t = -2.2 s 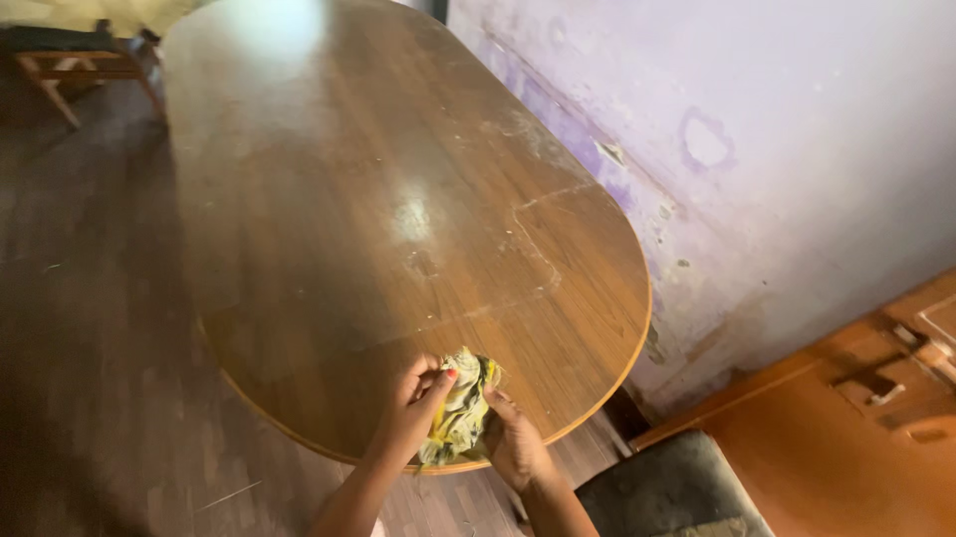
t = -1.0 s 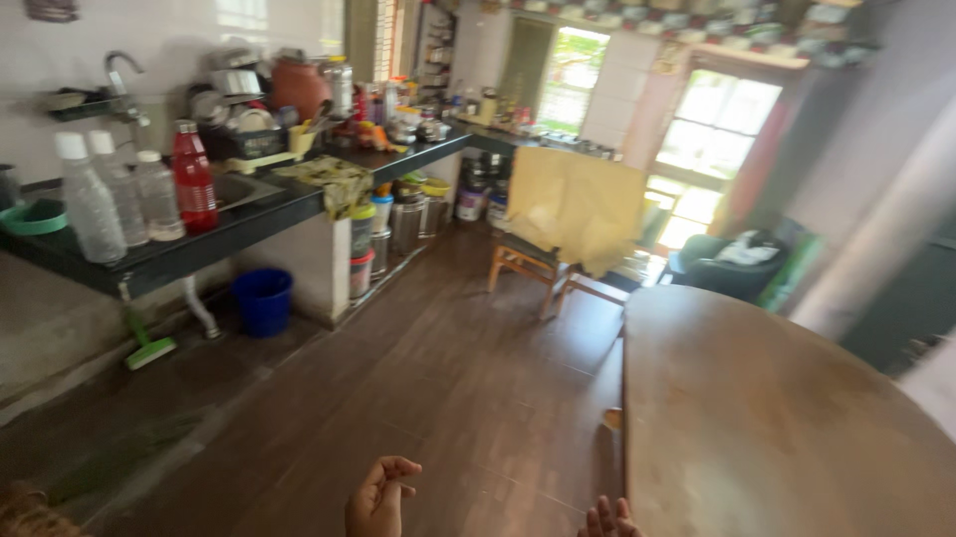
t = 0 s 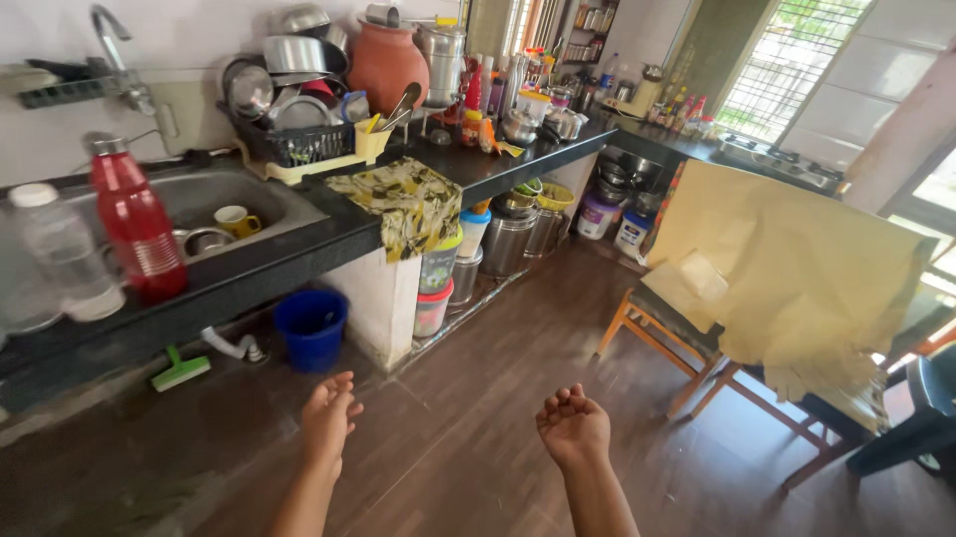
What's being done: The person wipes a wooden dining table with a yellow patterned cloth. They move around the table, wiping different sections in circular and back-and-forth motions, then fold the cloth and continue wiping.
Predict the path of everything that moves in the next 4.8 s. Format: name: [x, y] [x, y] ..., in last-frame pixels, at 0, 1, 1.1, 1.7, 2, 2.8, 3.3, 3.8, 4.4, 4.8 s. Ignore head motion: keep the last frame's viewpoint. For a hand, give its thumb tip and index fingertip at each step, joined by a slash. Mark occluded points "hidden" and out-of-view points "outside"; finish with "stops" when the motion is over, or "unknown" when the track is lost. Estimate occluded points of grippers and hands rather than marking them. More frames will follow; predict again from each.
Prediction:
yellow and dark green leaf-print cloth: [403, 201] [403, 201] [394, 191] [386, 173] [396, 145] [369, 313] [408, 449] outside hidden hidden
left hand: [349, 394]/[351, 378] [410, 211]/[405, 195] [411, 208]/[400, 184] [407, 174]/[401, 174] [421, 124]/[416, 122] [458, 247]/[445, 268] [453, 422]/[405, 453] unknown
right hand: [572, 398]/[576, 386] [449, 203]/[440, 205] [436, 205]/[432, 205] [414, 193]/[405, 180] [398, 166]/[378, 150] [345, 259]/[349, 297] [397, 407]/[375, 430] unknown

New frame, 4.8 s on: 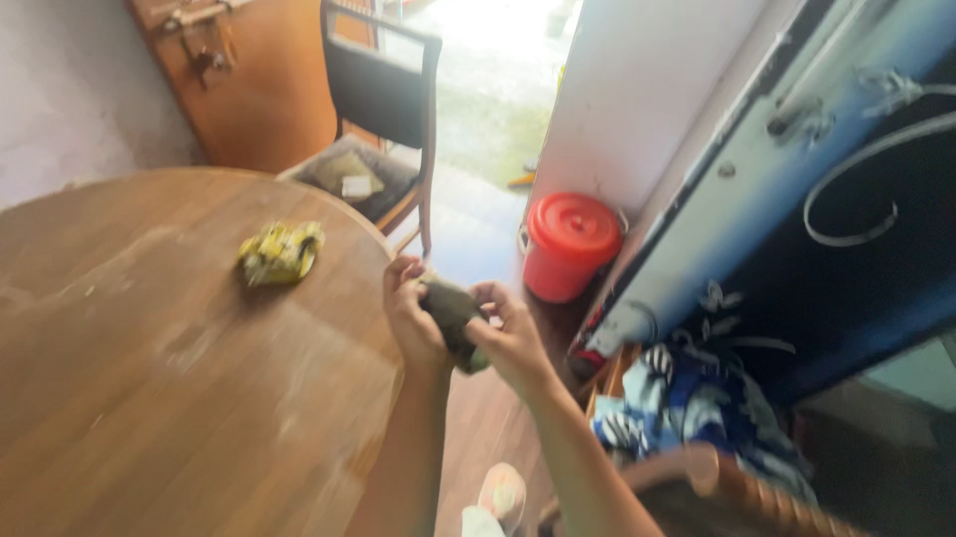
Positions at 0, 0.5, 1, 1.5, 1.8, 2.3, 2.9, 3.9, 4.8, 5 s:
yellow patterned cloth: [279, 254] [279, 254] [279, 254] [279, 254] [279, 254] [279, 254] [212, 109] [287, 157] [230, 196] [254, 216]
yellow and dark green leaf-print cloth: [454, 319] [475, 169] [426, 104] outside outside [371, 62] stops
left hand: [413, 285]/[412, 258] [455, 154]/[457, 157] [411, 94]/[409, 99] outside outside [279, 43]/[248, 26] [240, 82]/[241, 95] [235, 106]/[239, 122] [210, 161]/[196, 178] [213, 200]/[220, 217]
right hand: [473, 325]/[467, 301] [479, 147]/[470, 139] [435, 77]/[425, 71] [405, 14]/[400, 17] outside outside [281, 6]/[269, 13] [273, 119]/[278, 143] [246, 161]/[255, 191] [233, 156]/[244, 179]

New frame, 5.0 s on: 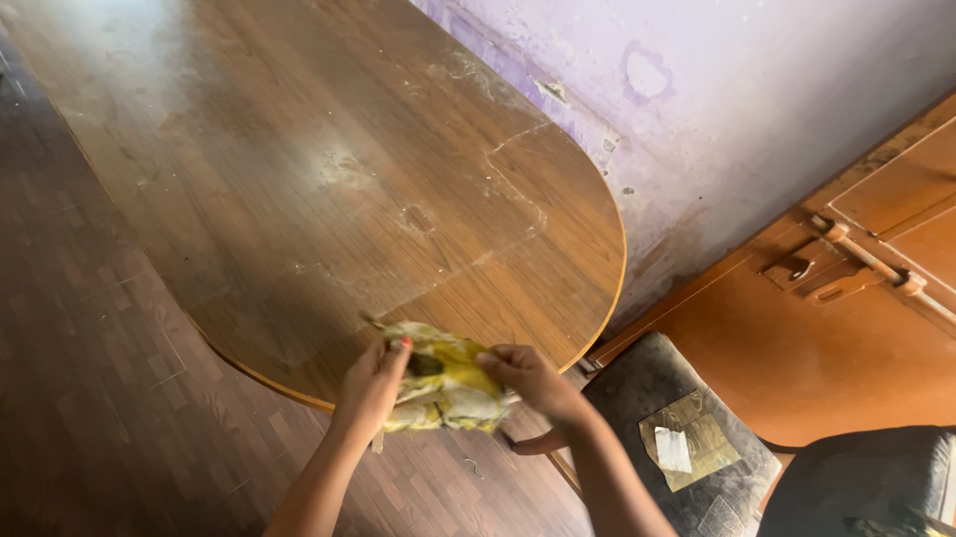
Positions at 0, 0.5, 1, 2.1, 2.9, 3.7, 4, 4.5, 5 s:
yellow patterned cloth: [442, 380] [464, 325] [517, 240] [517, 252] [599, 293] [499, 278] [616, 270] [539, 241] [487, 241]
left hand: [407, 342]/[411, 348] [390, 362]/[391, 336] [403, 331]/[388, 283] [417, 324]/[418, 283] [484, 305]/[486, 281] [521, 358]/[507, 318] [527, 361]/[516, 320] [534, 365]/[547, 330] [535, 366]/[531, 340]
right hand: [480, 359]/[469, 370] [425, 347]/[429, 338] [463, 267]/[469, 242] [499, 283]/[499, 258] [573, 285]/[601, 269] [482, 295]/[477, 272] [596, 265]/[618, 255] [516, 256]/[526, 243] [464, 258]/[459, 230]

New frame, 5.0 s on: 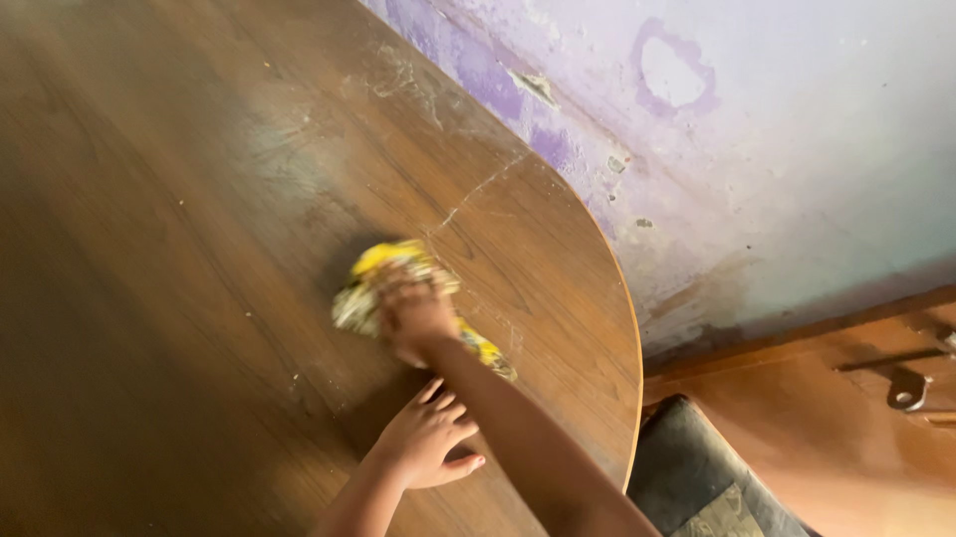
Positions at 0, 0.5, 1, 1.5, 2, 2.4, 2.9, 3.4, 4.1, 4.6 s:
yellow patterned cloth: [400, 294] [544, 226] [340, 265] [539, 179] [618, 245] [625, 356] [650, 423] [612, 395] [376, 317] [546, 258]
left hand: [480, 461]/[479, 413] [483, 467]/[498, 403] [481, 459]/[485, 414] [500, 462]/[511, 409] [507, 444]/[522, 393] [498, 451]/[512, 401] [500, 440]/[507, 393] [498, 448]/[505, 396] [481, 449]/[465, 414] [473, 453]/[477, 398]
right hand: [380, 310]/[372, 270] [519, 224]/[539, 195] [316, 294]/[298, 264] [515, 179]/[528, 153] [590, 255]/[596, 222] [602, 376]/[601, 336] [632, 430]/[649, 394] [595, 408]/[594, 367] [347, 344]/[330, 310] [511, 254]/[525, 223]

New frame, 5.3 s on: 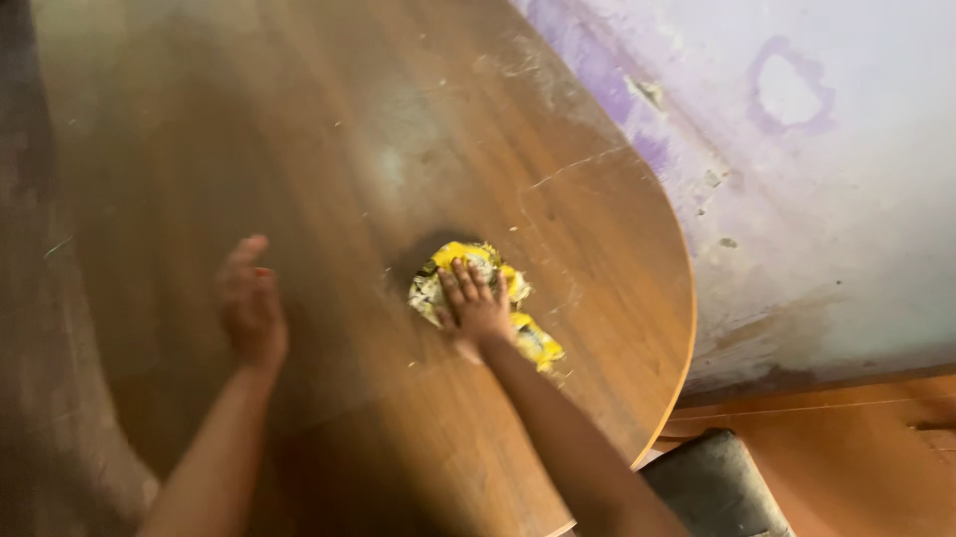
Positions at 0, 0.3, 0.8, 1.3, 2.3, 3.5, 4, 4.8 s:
yellow patterned cloth: [475, 292] [539, 280] [473, 295] [416, 324] [497, 296] [275, 341] [549, 300] [591, 263]
left hand: [262, 267]/[258, 241] [83, 346]/[79, 341] [210, 341]/[236, 351] [270, 358]/[294, 348] [298, 343]/[326, 323] [269, 373]/[288, 341] [254, 358]/[289, 339] [248, 364]/[279, 351]
right hand: [438, 310]/[444, 270] [506, 273]/[526, 244] [444, 306]/[449, 268] [386, 329]/[406, 289] [461, 291]/[491, 264] [254, 378]/[229, 333] [504, 296]/[516, 263] [562, 256]/[584, 236]

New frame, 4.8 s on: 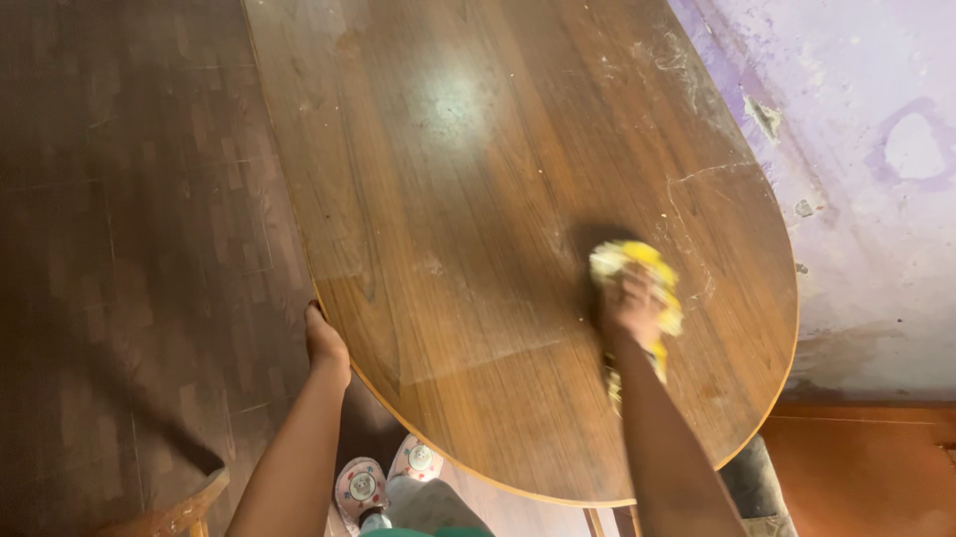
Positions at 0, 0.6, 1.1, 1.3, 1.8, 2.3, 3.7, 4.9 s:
yellow patterned cloth: [636, 298] [409, 266] [757, 416] [707, 383] [476, 260] [725, 386] [730, 394] [652, 373]
left hand: [312, 304]/[336, 299] [304, 298]/[327, 290] [349, 250]/[323, 246] [346, 245]/[313, 243] [339, 247]/[308, 239] [346, 247]/[292, 233] [317, 267]/[264, 253] [284, 310]/[262, 299]
right hand: [611, 285]/[636, 272] [370, 282]/[384, 235] [736, 378]/[771, 374] [674, 361]/[692, 349] [441, 280]/[448, 234] [710, 353]/[744, 358] [718, 357]/[753, 365] [619, 338]/[655, 329]

